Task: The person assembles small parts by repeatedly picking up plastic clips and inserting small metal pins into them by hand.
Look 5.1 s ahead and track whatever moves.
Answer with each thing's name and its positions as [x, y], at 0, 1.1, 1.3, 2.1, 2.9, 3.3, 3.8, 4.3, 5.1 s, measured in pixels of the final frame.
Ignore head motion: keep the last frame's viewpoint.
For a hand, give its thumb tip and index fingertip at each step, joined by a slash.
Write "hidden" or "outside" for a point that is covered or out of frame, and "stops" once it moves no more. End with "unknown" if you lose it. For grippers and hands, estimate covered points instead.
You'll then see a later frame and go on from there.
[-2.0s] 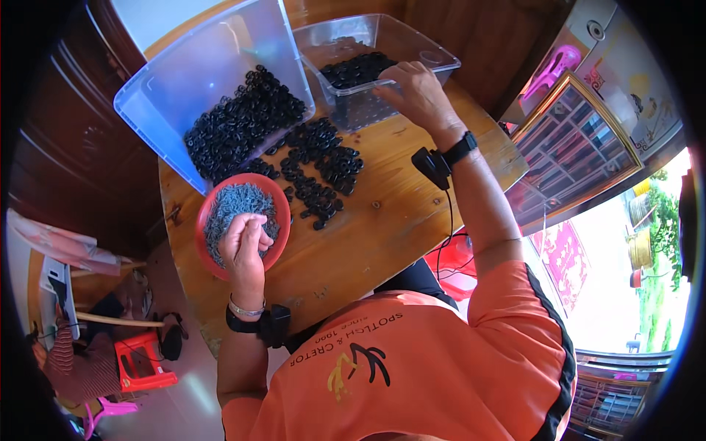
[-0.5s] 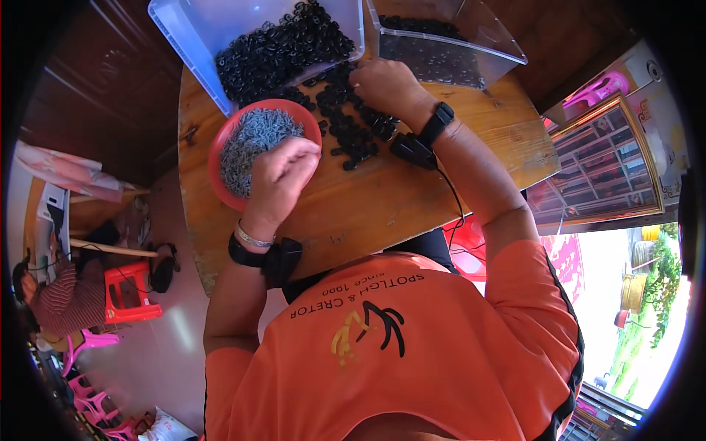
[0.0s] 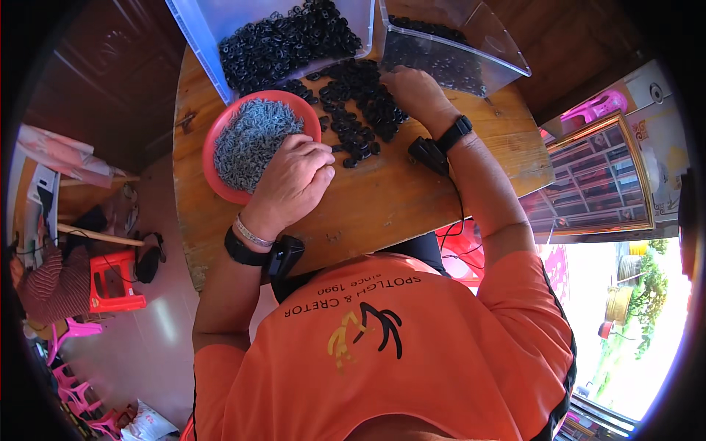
left hand: [328, 172]/[330, 163] [319, 164]/[322, 158] [310, 151]/[314, 140] [287, 139]/[296, 156] [291, 140]/[296, 158] [291, 140]/[297, 156] [284, 143]/[289, 158] [274, 138]/[284, 147] [279, 132]/[293, 142]
right hand: [396, 87]/[388, 84] [389, 73]/[386, 73] [376, 76]/[371, 71] [410, 47]/[420, 27] [441, 46]/[459, 53] [442, 46]/[460, 54] [438, 43]/[457, 54] [382, 60]/[390, 52] [334, 119]/[328, 112]

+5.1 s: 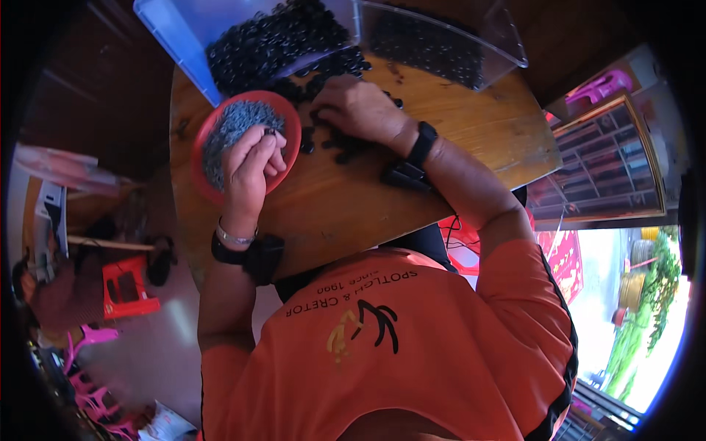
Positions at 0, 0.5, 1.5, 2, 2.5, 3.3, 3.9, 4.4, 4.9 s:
black plastic clip piece: [270, 131] [274, 133] [233, 120] [256, 122] [241, 124] [259, 127] [259, 126] [256, 128] [263, 128]
small metal pin: hidden hidden hidden [264, 110] [253, 122] [263, 122] [262, 123] hidden hidden
left hand: [267, 135]/[282, 142] [275, 138]/[284, 147] [233, 125]/[244, 135] [254, 126]/[266, 138] [242, 125]/[253, 134] [261, 134]/[260, 137] [261, 134]/[264, 142] [260, 134]/[266, 142] [256, 130]/[276, 139]
right hand: [325, 115]/[319, 109] [304, 127]/[298, 122] [272, 138]/[270, 133] [270, 101]/[265, 109] [260, 119]/[258, 118] [268, 118]/[265, 120] [270, 120]/[266, 116] [303, 91]/[300, 80] [275, 128]/[270, 122]

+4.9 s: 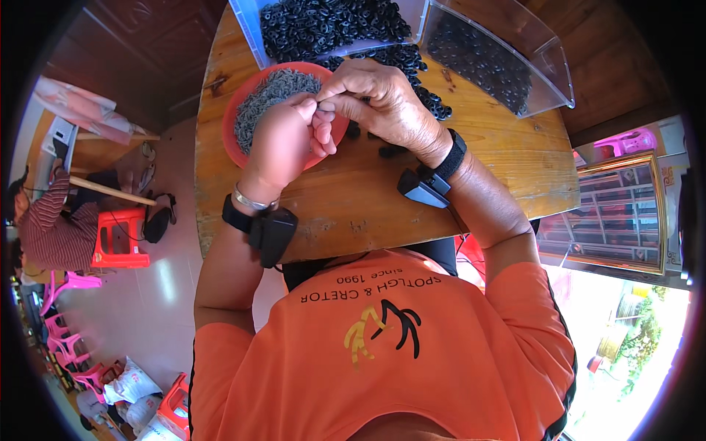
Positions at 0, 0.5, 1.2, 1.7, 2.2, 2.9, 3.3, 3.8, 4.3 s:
black plastic clip piece: [314, 99] [314, 103] [298, 93] [300, 93] [305, 95] stops
black plastic clip piece: [353, 132] [353, 132] [353, 132] hidden hidden [337, 90] [329, 86] [323, 96] [321, 92]
left hand: [307, 100]/[324, 114] [311, 104]/[322, 111] [297, 96]/[303, 107] [296, 97]/[302, 106] [300, 98]/[306, 105] [305, 99]/[310, 105] [307, 100]/[309, 107] [308, 103]/[312, 109] [297, 101]/[307, 110]
right hand: [329, 102]/[325, 95] [341, 102]/[334, 93] [367, 111]/[363, 102] [359, 130]/[361, 120] [358, 128]/[358, 115] [343, 100]/[337, 82] [338, 94]/[335, 79] [333, 105]/[318, 89] [331, 92]/[317, 95]

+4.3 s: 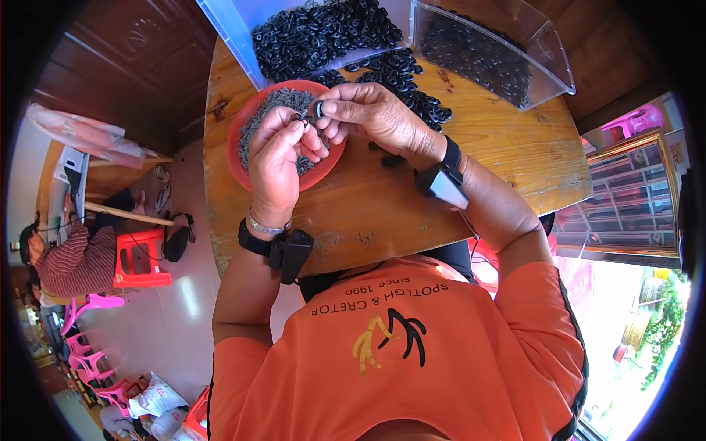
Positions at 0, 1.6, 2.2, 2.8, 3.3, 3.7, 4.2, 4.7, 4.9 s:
black plastic clip piece: [302, 116] [308, 120] [306, 122] [312, 121] [315, 127] hidden hidden hidden hidden
black plastic clip piece: [317, 109] [319, 109] [311, 117] [318, 122] [321, 127] hidden hidden hidden hidden
left hand: [293, 122]/[304, 129] [308, 122]/[311, 130] [307, 124]/[310, 133] [302, 121]/[315, 129] [304, 123]/[319, 129] [293, 118]/[312, 126] [297, 119]/[299, 122] [308, 124]/[309, 126] [307, 123]/[310, 125]
right hand: [326, 108]/[314, 113] [331, 110]/[325, 104] [322, 121]/[313, 113] [319, 135]/[318, 115] [323, 139]/[316, 124] [340, 105]/[334, 94] [396, 55]/[391, 46] [366, 102]/[365, 102] [363, 103]/[361, 100]

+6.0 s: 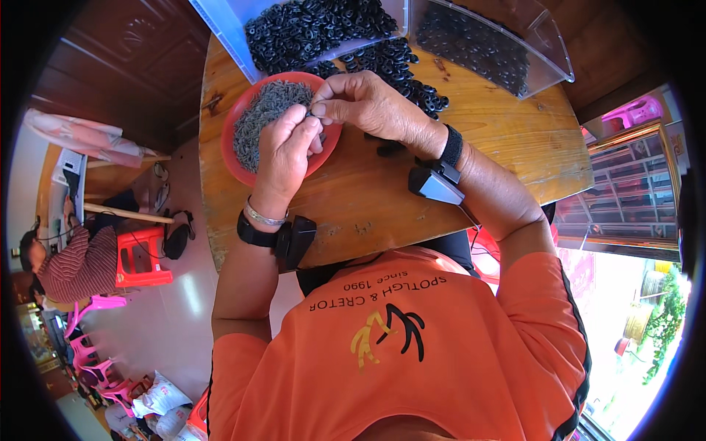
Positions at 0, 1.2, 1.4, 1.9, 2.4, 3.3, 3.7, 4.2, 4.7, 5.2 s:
black plastic clip piece: [309, 111] hidden hidden [277, 101] [284, 104] [285, 106] [280, 104] [280, 104] [282, 105] [276, 104]
small metal pin: hidden hidden hidden [298, 95] [295, 85] [288, 101] [287, 100] [286, 100] [285, 99] [280, 99]
black plastic clip piece: hidden hidden hidden hidden hidden hidden hidden [347, 68] [299, 101] [296, 101]
left hand: [314, 116]/[320, 129] [260, 101]/[271, 115] [262, 103]/[272, 117] [272, 102]/[283, 111] [286, 108]/[293, 112] [284, 108]/[292, 120] [281, 107]/[289, 120] [280, 108]/[290, 121] [276, 108]/[293, 115] [268, 109]/[289, 112]
right hand: [317, 111]/[313, 113] [322, 127]/[319, 118] [316, 127]/[316, 121] [307, 92]/[297, 91] [303, 88]/[294, 89] [300, 95]/[293, 92] [382, 71]/[384, 64] [354, 76]/[348, 68] [310, 109]/[290, 96] [305, 109]/[291, 96]

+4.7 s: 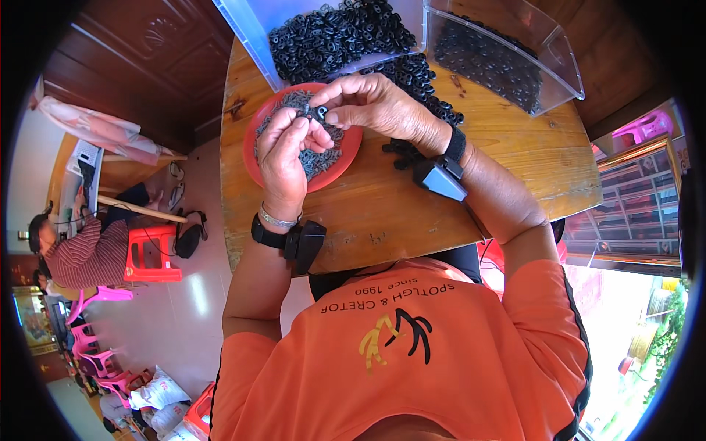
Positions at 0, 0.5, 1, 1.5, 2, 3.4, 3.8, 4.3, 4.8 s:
black plastic clip piece: [303, 115] [297, 113] [306, 115] [307, 116] [307, 117] [314, 119] [321, 123] hidden hidden
left hand: [298, 118]/[313, 125] [290, 119]/[310, 123] [301, 118]/[316, 127] [308, 120]/[315, 131] [309, 121]/[315, 132] [314, 120]/[326, 123] [311, 120]/[329, 126] [311, 120]/[330, 127] [293, 114]/[312, 118]
right hand: [330, 120]/[312, 107] [325, 120]/[312, 107] [328, 115]/[322, 107] [330, 99]/[325, 95] [325, 113]/[316, 103] [326, 136]/[319, 116] [329, 137]/[317, 120] [329, 134]/[320, 122] [465, 0]/outside

